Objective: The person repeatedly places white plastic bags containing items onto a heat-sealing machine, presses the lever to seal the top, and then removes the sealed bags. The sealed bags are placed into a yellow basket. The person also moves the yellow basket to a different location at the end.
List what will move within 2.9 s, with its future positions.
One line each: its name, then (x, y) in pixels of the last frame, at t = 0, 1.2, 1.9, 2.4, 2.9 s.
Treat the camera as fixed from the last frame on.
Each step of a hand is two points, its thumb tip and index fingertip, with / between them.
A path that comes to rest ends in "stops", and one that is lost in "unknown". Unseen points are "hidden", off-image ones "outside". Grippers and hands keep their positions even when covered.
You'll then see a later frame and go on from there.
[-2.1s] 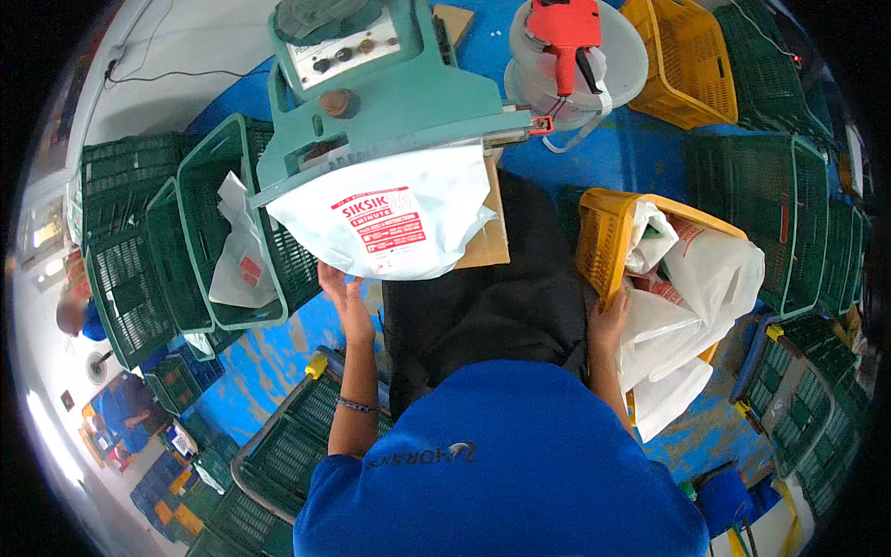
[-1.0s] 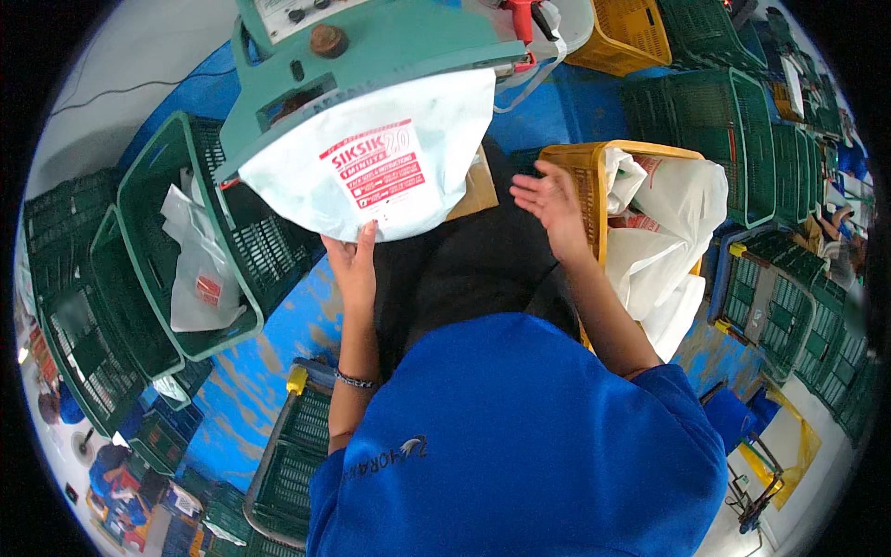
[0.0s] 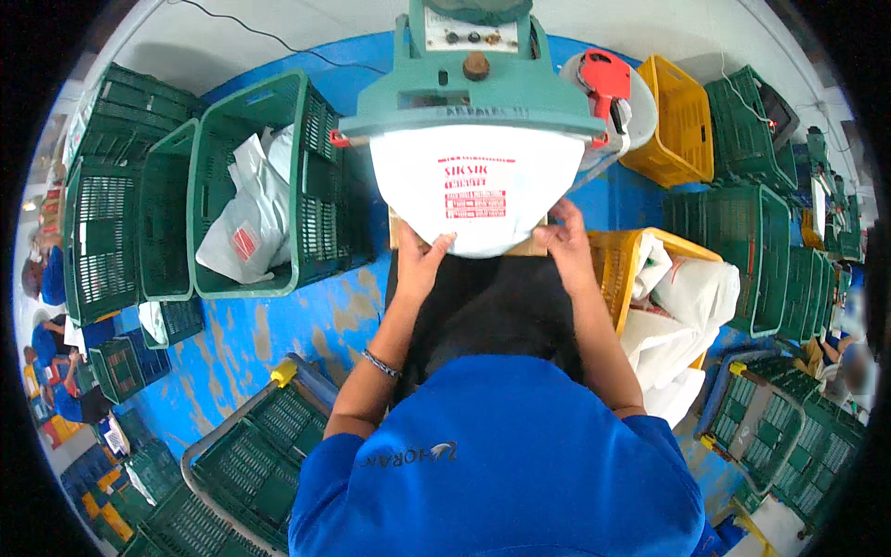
white plastic bag with red print: (476, 188) (470, 183) (475, 188) (471, 175) (411, 220)
left hand: (453, 234)/(424, 207) (450, 242)/(416, 209) (386, 180)/(396, 176) (350, 170)/(359, 162) (365, 199)/(359, 173)
right hand: (536, 233)/(555, 200) (580, 170)/(574, 148) (561, 134)/(552, 140) (590, 162)/(597, 173) (383, 294)/(379, 288)

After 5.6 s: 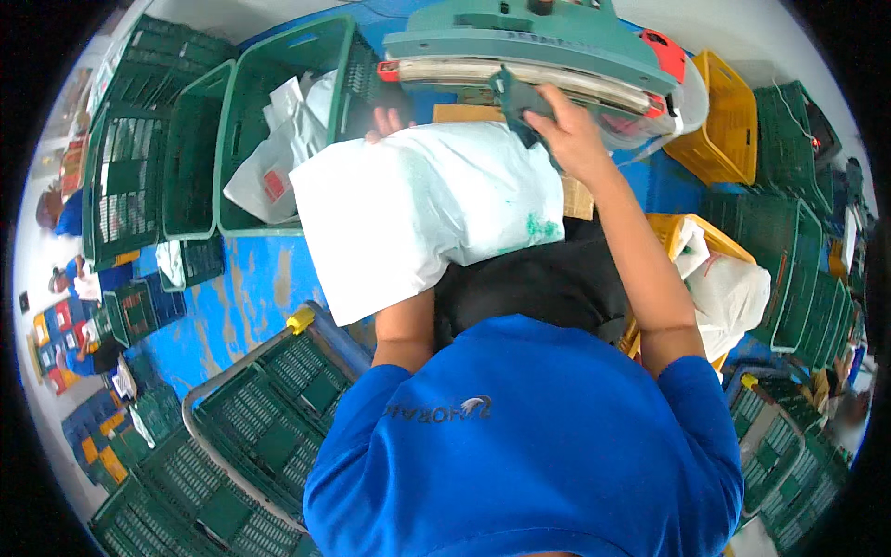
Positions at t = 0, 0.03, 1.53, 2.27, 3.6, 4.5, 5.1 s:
white plastic bag with red print: (425, 206) (422, 205) (409, 192) (397, 206) (256, 140) (296, 138) (296, 138)
white plastic bag with red print: (689, 246) (689, 246) (689, 246) (689, 246) (689, 246) (689, 246) (665, 257)
dark green cloth: (521, 106) (514, 107) (472, 205) (450, 177) outside stops
left hand: (368, 143)/(371, 128) (367, 145)/(369, 129) (351, 187)/(361, 179) (347, 191)/(362, 184) (152, 124)/(140, 132) (682, 153)/(691, 170) (672, 235)/(673, 221)
right hand: (510, 142)/(505, 115) (516, 126)/(512, 95) (466, 248)/(461, 251) (433, 222)/(422, 223) (648, 49)/(639, 40) (642, 213)/(674, 188) (666, 269)/(660, 261)

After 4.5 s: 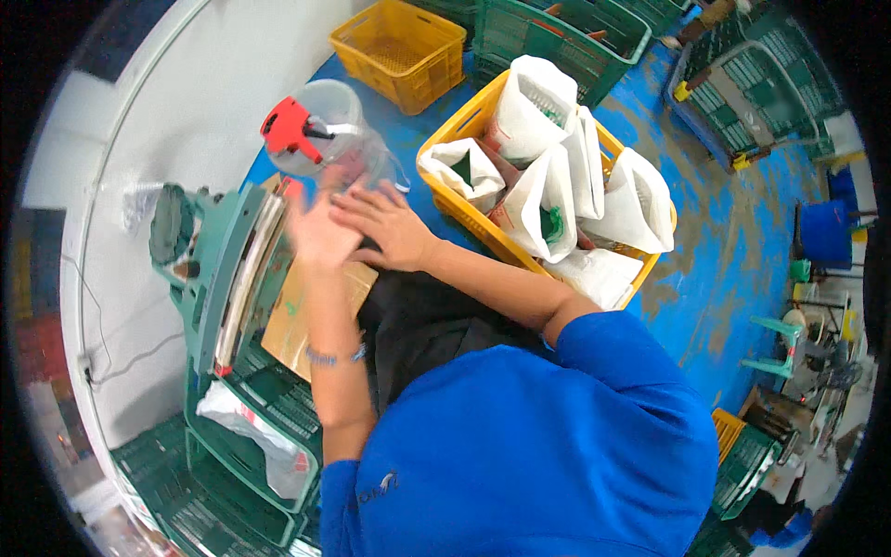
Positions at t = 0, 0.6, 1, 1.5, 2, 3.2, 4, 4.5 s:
white plastic bag with red print: (462, 171) (473, 182) (423, 143) (199, 358) (218, 364) (210, 398) (213, 378) (248, 318)
left hand: (308, 193)/(338, 173) (445, 173)/(433, 166) (353, 143)/(352, 135) (78, 335)/(75, 333) (156, 409)/(150, 418) (184, 440)/(181, 439) (167, 392)/(167, 391) (226, 364)/(220, 353)
right hand: (354, 247)/(342, 204) (492, 180)/(487, 181) (488, 137)/(457, 124) (290, 75)/(205, 144) (194, 170)/(187, 173) (200, 283)/(190, 263) (198, 253)/(166, 225) (261, 225)/(264, 226)

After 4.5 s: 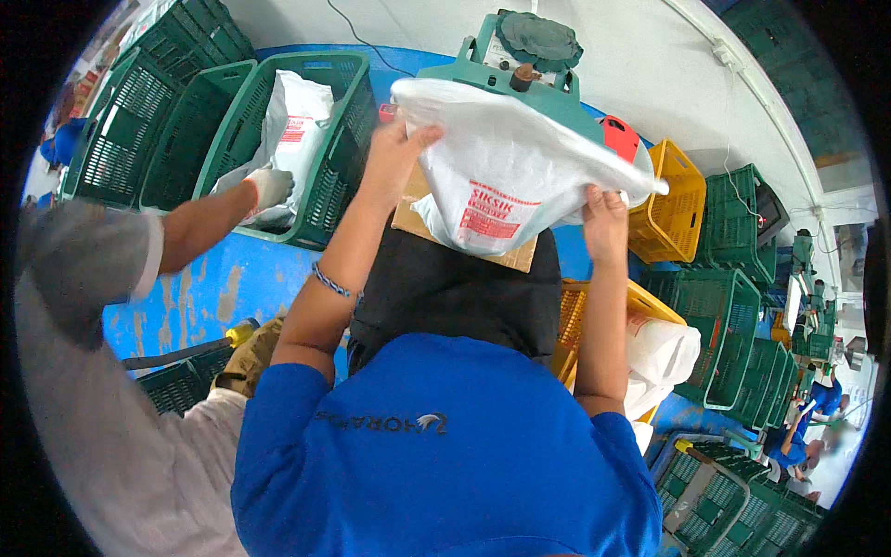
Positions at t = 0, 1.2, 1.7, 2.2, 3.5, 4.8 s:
white plastic bag with red print: (504, 167) (496, 174) (477, 200) (475, 204) (488, 177) (482, 197)
red label gun: (620, 138) (620, 138) (620, 138) (620, 138) (677, 213) (631, 168)
left hand: (438, 138)/(439, 123) (427, 119)/(430, 118) (420, 140)/(418, 142) (416, 139)/(422, 142) (424, 116)/(427, 115) (437, 213)/(419, 180)
right hand: (592, 176)/(583, 173) (576, 160)/(570, 155) (553, 169)/(550, 173) (557, 177)/(549, 180) (637, 247)/(640, 222) (616, 194)/(637, 200)

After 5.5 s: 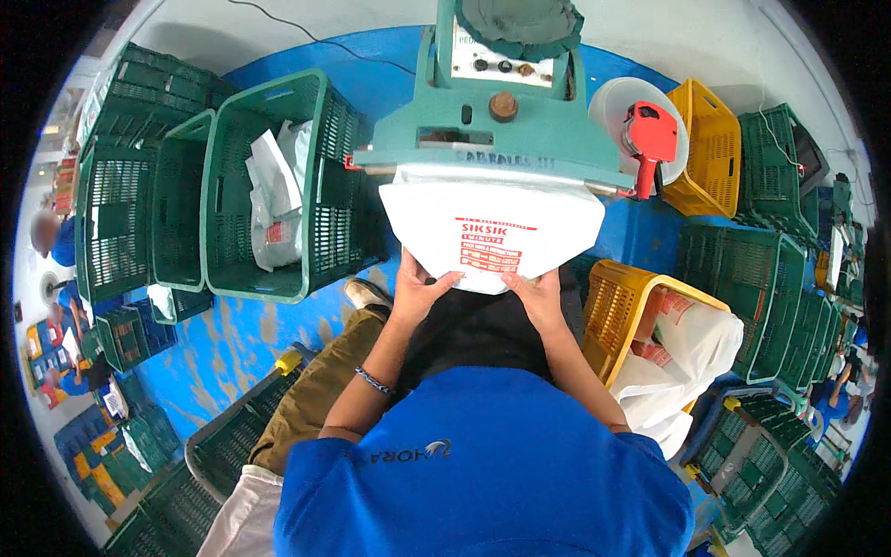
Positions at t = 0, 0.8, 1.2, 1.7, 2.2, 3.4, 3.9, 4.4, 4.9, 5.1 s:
white plastic bag with red print: (490, 227) (489, 225) (483, 218) (479, 218) (476, 218) (485, 208) (484, 222) (372, 255) (312, 233) (312, 233)
white plastic bag with red print: (699, 331) (699, 331) (699, 331) (699, 331) (699, 331) (699, 331) (699, 331) (699, 331) (696, 343) (716, 358)
left hand: (460, 278)/(429, 233) (470, 279)/(438, 235) (465, 274)/(431, 230) (464, 268)/(432, 228) (461, 270)/(435, 233) (468, 264)/(437, 228) (409, 223)/(405, 200) (227, 223)/(223, 200) (142, 219)/(139, 205) (220, 206)/(231, 186)
right hand: (508, 271)/(534, 234) (501, 268)/(528, 234) (497, 273)/(524, 236) (500, 271)/(525, 233) (497, 273)/(527, 230) (583, 171)/(582, 150) (579, 211)/(567, 199) (654, 270)/(663, 259) (719, 323)/(713, 325) (751, 353)/(741, 362)

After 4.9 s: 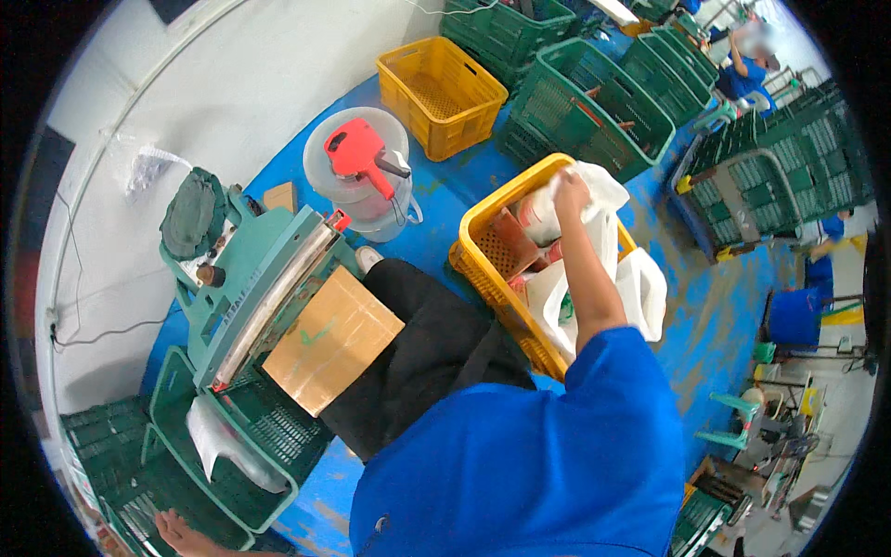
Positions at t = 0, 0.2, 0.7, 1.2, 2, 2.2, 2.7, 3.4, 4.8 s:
white plastic bag with red print: (571, 205) (573, 199) (453, 267) (267, 422) (282, 392) (269, 384) (255, 385) (273, 371) (257, 334)
left hand: (163, 512)/(156, 507) (183, 469)/(180, 455) (364, 145)/outside (213, 407)/(190, 340) (231, 433)/(201, 385) (204, 459)/(188, 445) (175, 460)/(164, 444) (167, 423)/(159, 423) (235, 410)/(238, 403)
right hand: (564, 170)/(564, 177) (588, 157)/(595, 172) outside (197, 419)/(215, 387) (256, 470)/(255, 449) (258, 419)/(242, 396) (203, 322)/(209, 315) (257, 323)/(248, 298) (316, 260)/(307, 246)

